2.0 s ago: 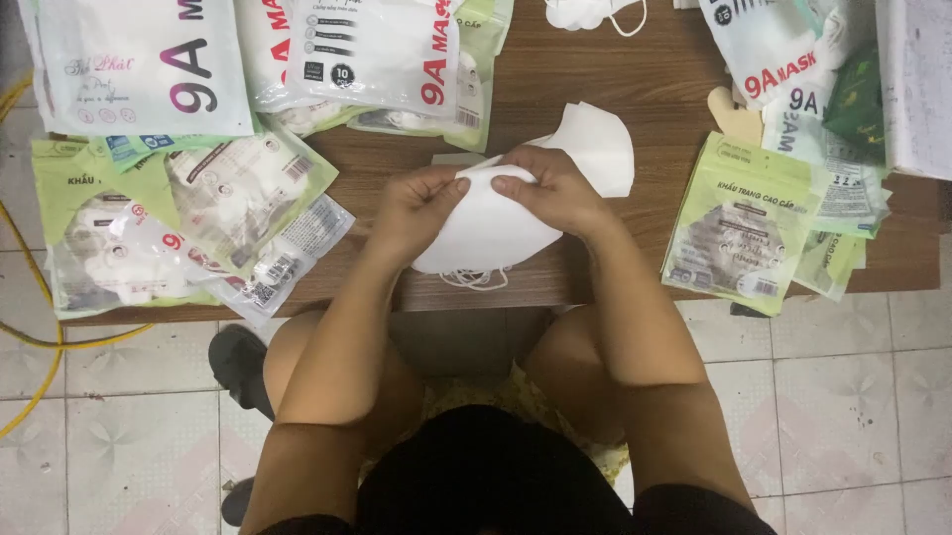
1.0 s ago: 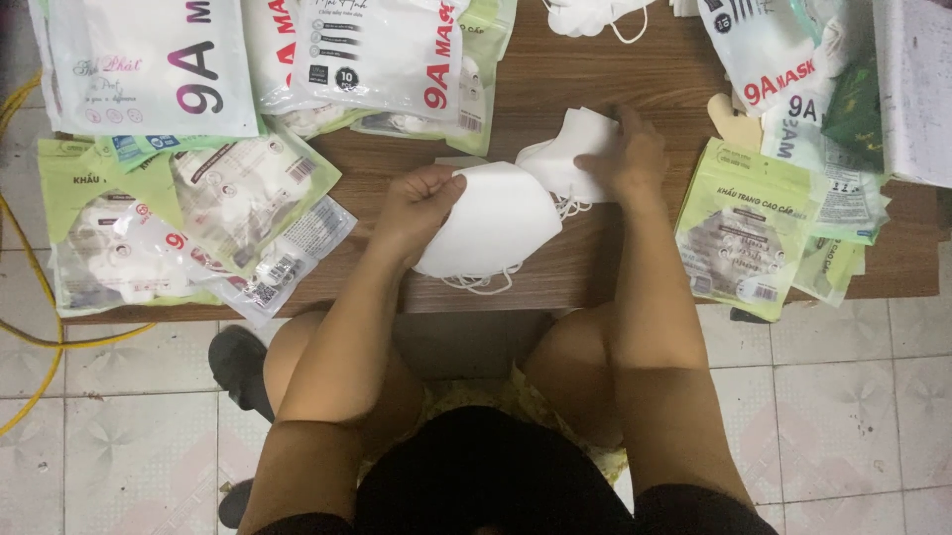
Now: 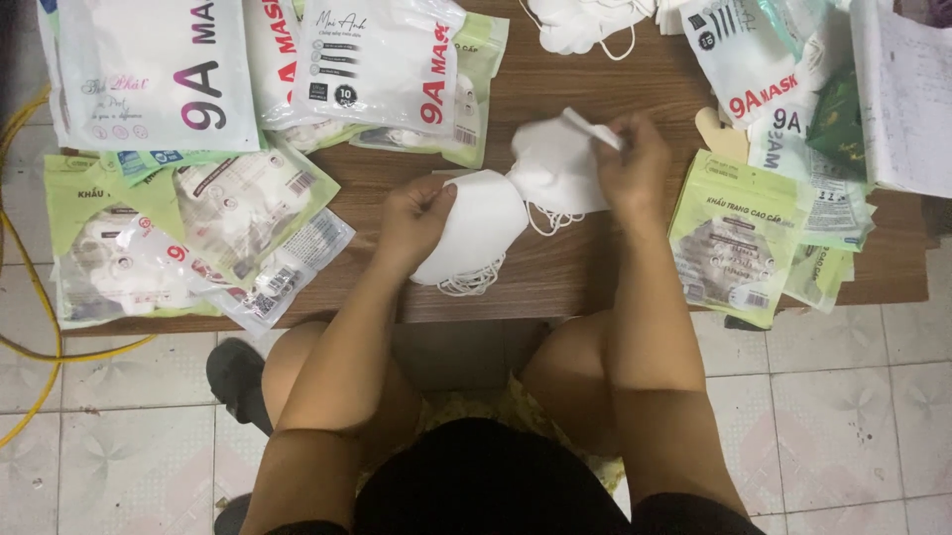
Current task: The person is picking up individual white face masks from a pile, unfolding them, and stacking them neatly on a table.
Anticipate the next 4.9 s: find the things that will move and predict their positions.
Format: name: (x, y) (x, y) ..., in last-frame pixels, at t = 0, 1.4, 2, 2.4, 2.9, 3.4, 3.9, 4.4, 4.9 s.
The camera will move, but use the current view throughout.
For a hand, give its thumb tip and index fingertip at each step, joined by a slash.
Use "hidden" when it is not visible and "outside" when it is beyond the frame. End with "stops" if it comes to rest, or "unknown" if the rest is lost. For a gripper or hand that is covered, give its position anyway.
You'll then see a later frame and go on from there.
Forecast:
stack of white face masks: (473, 227) (485, 222) (481, 225) (479, 226) (457, 245) (478, 233) (485, 224) (480, 224) (477, 228)
white face mask: hidden (554, 175) (567, 168) (567, 159) (511, 203) (486, 218) hidden hidden hidden
white face mask: hidden hidden hidden hidden (600, 156) (600, 156) (566, 168) (567, 165) (565, 157)
right hand: (599, 143)/(607, 134) (573, 153)/(579, 139) (592, 167)/(611, 147) (600, 141)/(607, 135) (533, 170)/(537, 141) (496, 182)/(502, 168) (581, 152)/(600, 129) (586, 160)/(619, 127) (588, 144)/(599, 137)

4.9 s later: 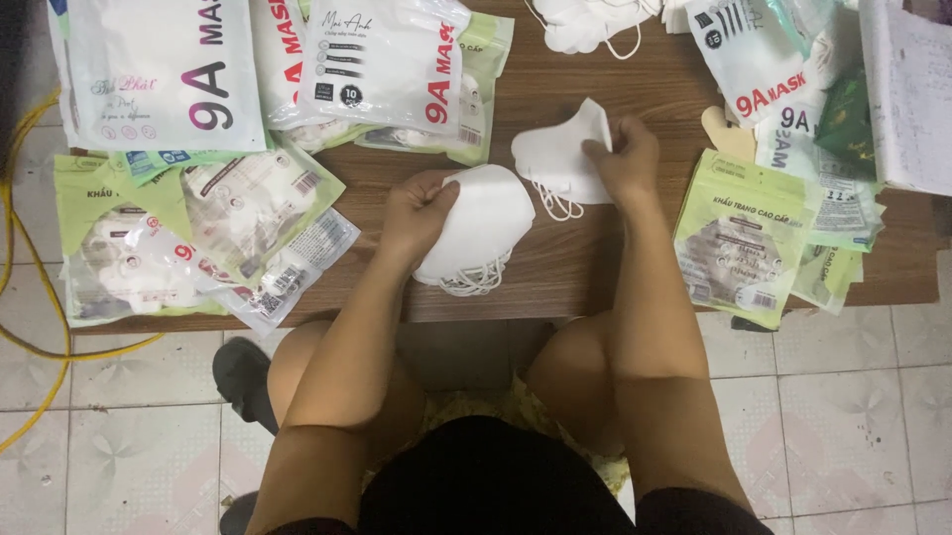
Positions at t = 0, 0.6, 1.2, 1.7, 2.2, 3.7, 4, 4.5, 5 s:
stack of white face masks: (476, 226) (456, 240) (478, 236) (477, 227) (466, 233) (466, 233) (461, 228) (563, 190) (576, 173)
white face mask: (565, 156) (517, 216) (489, 229) hidden hidden hidden hidden hidden hidden
white face mask: hidden (593, 156) (593, 156) (566, 163) (567, 155) (408, 140) (397, 136) (418, 149) (471, 188)
left hand: (452, 179)/(459, 178) (455, 184)/(459, 179) (468, 192)/(464, 184) (458, 191)/(455, 160) (450, 193)/(464, 183) (360, 139)/(367, 137) (344, 139)/(354, 131) (377, 141)/(388, 137) (433, 160)/(445, 163)
right hand: (589, 143)/(600, 136) (525, 182)/(530, 170) (488, 198)/(496, 191) (597, 156)/(619, 141) (595, 152)/(610, 141) (463, 198)/(459, 188) (429, 253)/(427, 233) (539, 203)/(540, 186) (571, 170)/(599, 108)

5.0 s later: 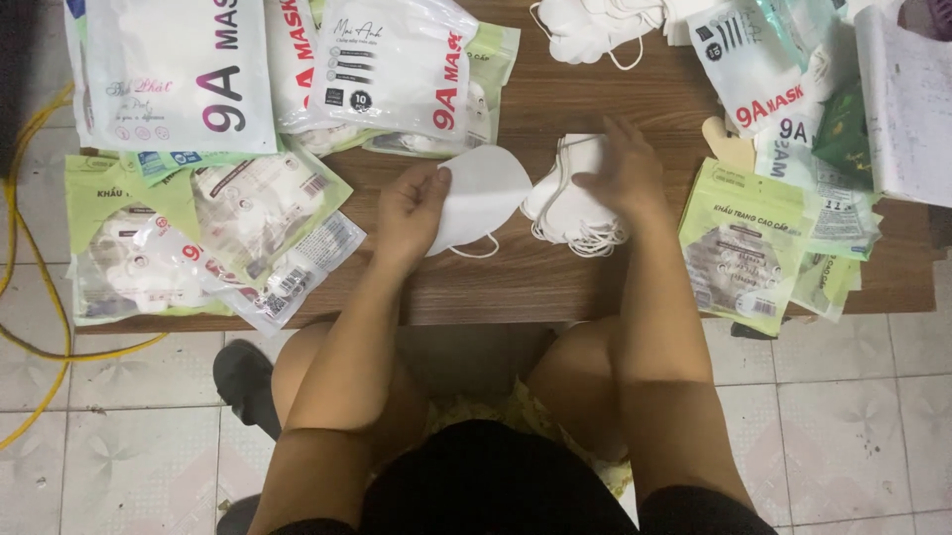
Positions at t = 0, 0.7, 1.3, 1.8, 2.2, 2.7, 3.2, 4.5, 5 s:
white face mask: (479, 198) (468, 191) (474, 192) (484, 224) (491, 230) (492, 216) (489, 214) (478, 208) (474, 212)
white face mask: hidden (583, 184) (521, 228) (505, 230) (501, 232) hidden hidden hidden hidden
white face mask: hidden hidden hidden hidden hidden hidden hidden (577, 195) (510, 228)
left hand: (440, 170)/(451, 173) (439, 170)/(448, 173) (448, 180)/(455, 179) (466, 194)/(474, 196) (472, 200)/(482, 201) (467, 192)/(473, 191) (459, 193)/(464, 186) (455, 187)/(461, 186) (464, 190)/(472, 190)
right hand: (574, 180)/(602, 121) (597, 168)/(603, 141) (538, 199)/(540, 185) (507, 197)/(510, 189) (506, 194)/(508, 187) (568, 163)/(571, 147) (579, 178)/(608, 135) (592, 162)/(589, 150) (518, 199)/(517, 186)

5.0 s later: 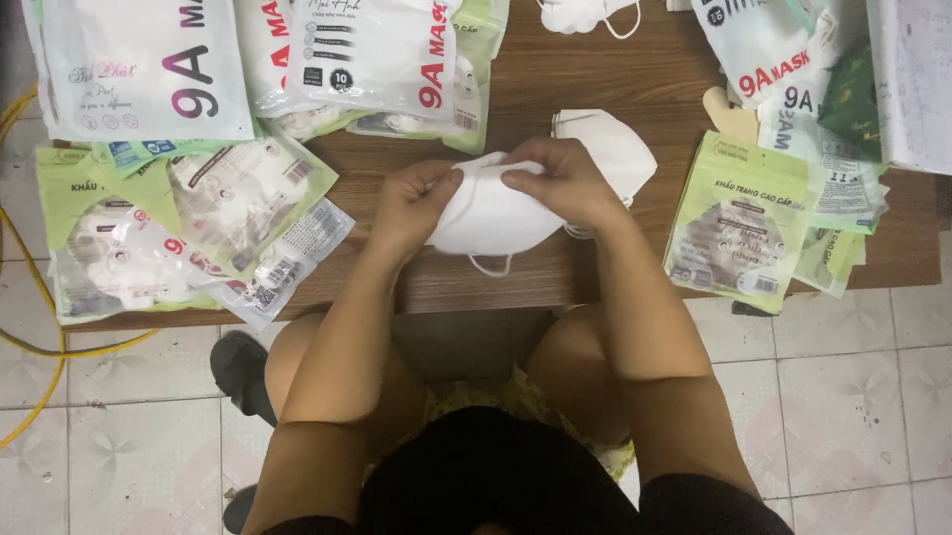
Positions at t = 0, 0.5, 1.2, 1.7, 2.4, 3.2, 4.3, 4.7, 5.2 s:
white face mask: (464, 196) (482, 215) (480, 191) (480, 191) (477, 191) (468, 181) (481, 214) (479, 204) (485, 203)
white face mask: hidden hidden hidden hidden (577, 170) (554, 172) (491, 214) hidden hidden
left hand: (454, 173)/(462, 173) (463, 178)/(470, 176) (448, 167)/(456, 165) (450, 168)/(457, 166) (450, 168)/(456, 164) (443, 164)/(448, 158) (464, 183)/(471, 179) (457, 174)/(467, 172) (465, 174)/(469, 170)
right hand: (511, 182)/(509, 167) (493, 183)/(496, 169) (579, 153)/(600, 119) (581, 154)/(601, 109) (588, 156)/(603, 117) (594, 121)/(595, 112) (493, 180)/(496, 171) (478, 186)/(495, 125) (484, 181)/(493, 165)

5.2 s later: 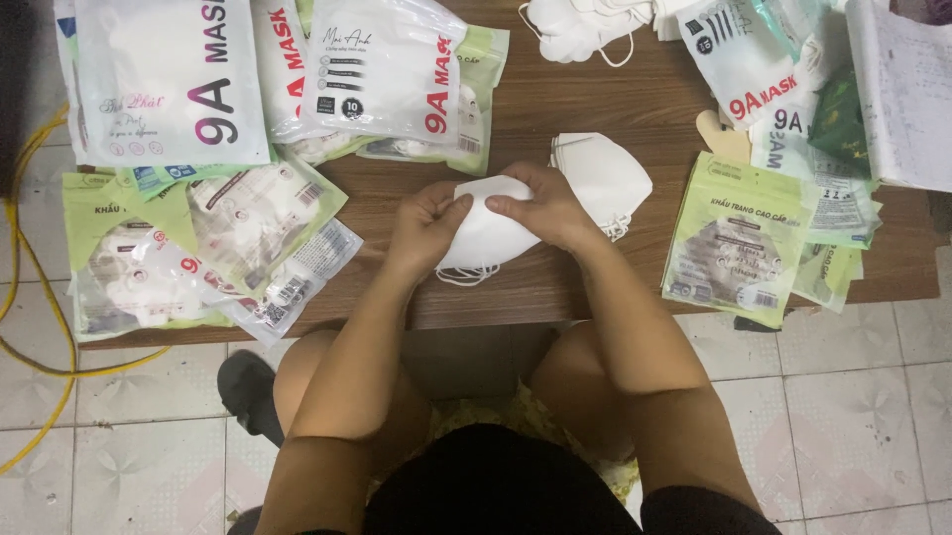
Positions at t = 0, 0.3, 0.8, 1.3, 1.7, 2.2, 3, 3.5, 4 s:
white face mask: (488, 223) (486, 212) (486, 211) (484, 214) (485, 214) (482, 212) (472, 204) (467, 210) (478, 229)
white face mask: hidden hidden hidden hidden hidden (581, 189) (535, 211) (517, 268) (490, 239)
left hand: (468, 196)/(473, 192) (455, 189)/(461, 185) (457, 189)/(461, 183) (454, 192)/(459, 188) (455, 191)/(460, 187) (454, 190)/(459, 185) (451, 190)/(453, 183) (457, 194)/(459, 189) (457, 191)/(469, 192)
right hand: (487, 202)/(495, 188) (561, 167)/(571, 146) (562, 198)/(598, 134) (560, 198)/(601, 133) (565, 194)/(602, 132) (587, 182)/(606, 135) (546, 174)/(541, 166) (502, 221)/(502, 205) (495, 195)/(502, 187)

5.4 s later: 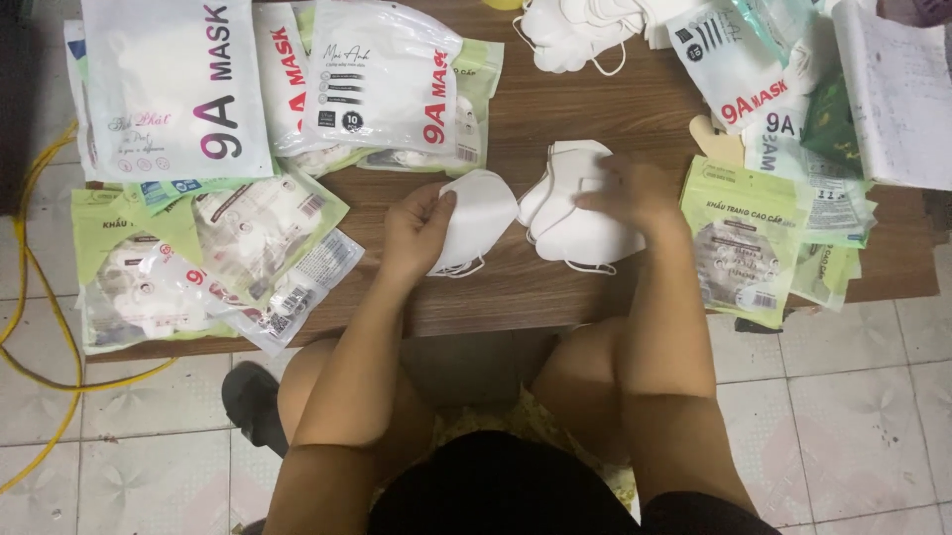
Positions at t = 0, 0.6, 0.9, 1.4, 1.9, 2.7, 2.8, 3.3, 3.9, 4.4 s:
white face mask: (476, 220) (474, 222) (472, 218) (479, 244) (490, 253) (489, 225) (488, 226) (486, 226) (472, 213) (457, 237)
white face mask: (586, 230) (579, 242) (556, 239) (500, 241) (501, 254) hidden hidden hidden hidden hidden
white face mask: hidden hidden hidden hidden hidden hidden hidden (577, 195) (560, 189) (509, 245)
left hand: (447, 194)/(451, 188) (447, 196)/(452, 193) (447, 196)/(449, 191) (469, 206)/(475, 204) (478, 222)/(483, 216) (456, 200)/(461, 193) (457, 199)/(460, 195) (459, 201)/(459, 194) (445, 195)/(444, 188) (457, 202)/(460, 196)
right hand: (580, 199)/(604, 168) (581, 216)/(587, 196) (572, 220)/(564, 208) (505, 214)/(508, 199) (493, 226)/(497, 209) (561, 167)/(573, 151) (571, 178)/(595, 140) (575, 189)/(602, 139) (583, 166)/(585, 157) (526, 198)/(526, 187)

